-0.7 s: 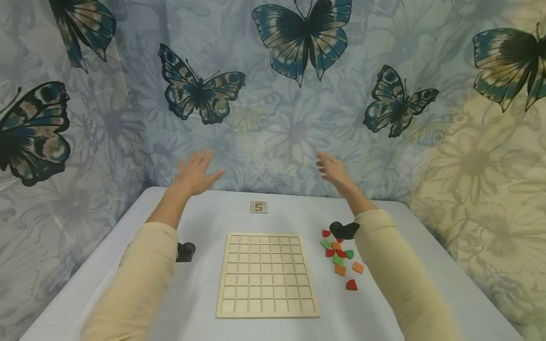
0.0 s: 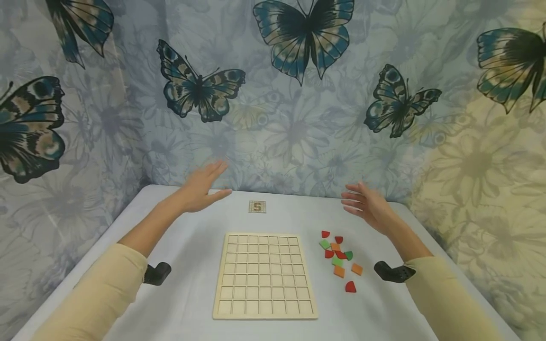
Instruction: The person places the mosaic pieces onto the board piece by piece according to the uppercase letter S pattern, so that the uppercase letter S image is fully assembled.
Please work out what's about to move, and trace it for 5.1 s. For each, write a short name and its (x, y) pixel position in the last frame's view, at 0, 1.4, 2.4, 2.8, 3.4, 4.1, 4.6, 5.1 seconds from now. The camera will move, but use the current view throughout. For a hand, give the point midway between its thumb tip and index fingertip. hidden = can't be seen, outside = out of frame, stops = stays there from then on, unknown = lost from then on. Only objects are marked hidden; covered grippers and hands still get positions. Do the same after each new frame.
red quarter-circle tile: (351, 287) (351, 287) (351, 287) (351, 286) (353, 286) (343, 265) (327, 257) (309, 248)
left hand: (234, 177) (241, 248) unknown
right hand: (360, 184) (352, 252) (351, 283) (352, 286) (354, 288) (349, 268) (331, 258) (316, 248)

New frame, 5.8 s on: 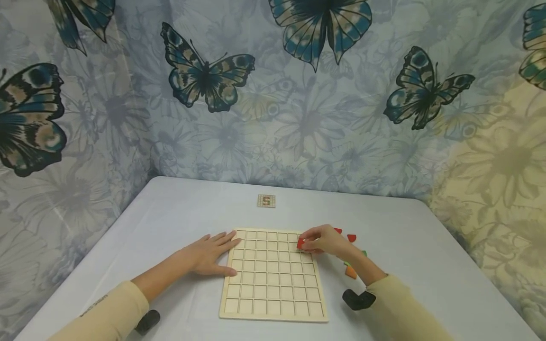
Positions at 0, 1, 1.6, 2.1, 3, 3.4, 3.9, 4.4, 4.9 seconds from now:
red quarter-circle tile: (301, 243) (284, 245) stops
right hand: (308, 244) (292, 244) (291, 242) (292, 238) (328, 227) (345, 230) (362, 236) (371, 244) (376, 255)

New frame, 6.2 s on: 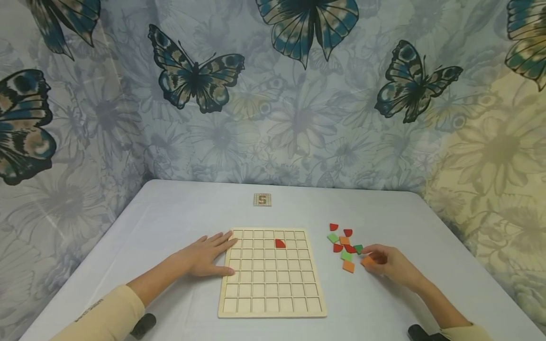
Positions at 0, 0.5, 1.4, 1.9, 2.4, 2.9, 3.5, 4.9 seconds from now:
orange square tile: (367, 261) (356, 251) (324, 243) (309, 240) (293, 239) (282, 239) (272, 243) (269, 244)
right hand: (370, 262) (358, 251) (330, 242) (315, 239) (300, 238) (288, 238) (279, 239) (307, 215)

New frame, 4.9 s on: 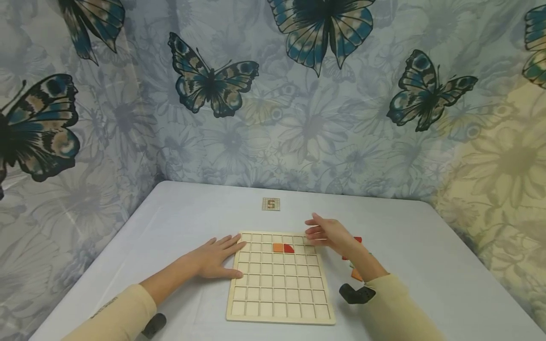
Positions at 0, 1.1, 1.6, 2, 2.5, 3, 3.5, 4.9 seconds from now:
red quarter-circle tile: (343, 234) (343, 234) (343, 234) (343, 234) (343, 234) (339, 234) (340, 232) (330, 225)
right hand: (316, 220) (363, 217) (364, 216) (358, 220) (350, 229) (345, 233) (343, 232) (334, 223)

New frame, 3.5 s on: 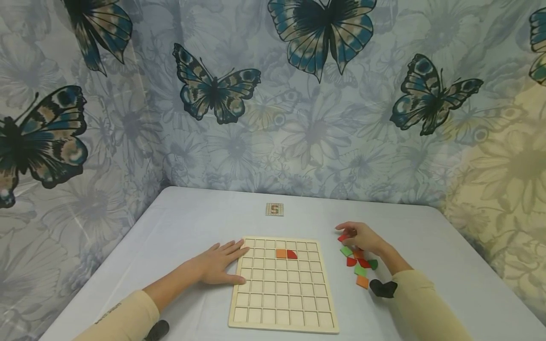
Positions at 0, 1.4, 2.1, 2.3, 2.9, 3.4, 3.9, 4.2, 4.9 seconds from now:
red quarter-circle tile: (343, 238) (333, 230) (311, 235) (305, 237) (289, 241) (276, 242) (270, 248) (270, 250) (270, 252)
right hand: (347, 237) (337, 228) (318, 234) (312, 236) (296, 239) (283, 241) (276, 246) (275, 245) (272, 241)

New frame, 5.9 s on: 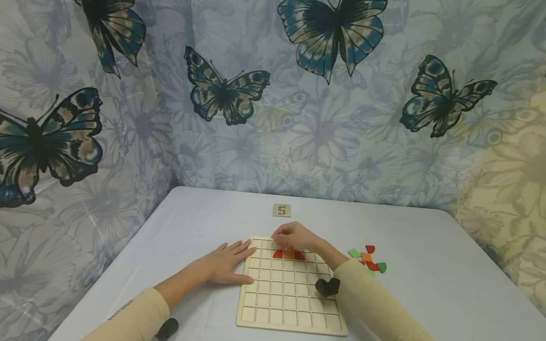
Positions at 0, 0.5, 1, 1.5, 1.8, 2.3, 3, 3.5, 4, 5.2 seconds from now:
right hand: (280, 239) (294, 224) (312, 220) (335, 220) (346, 225) (356, 230) (356, 236) (359, 247) (358, 251) (356, 244)

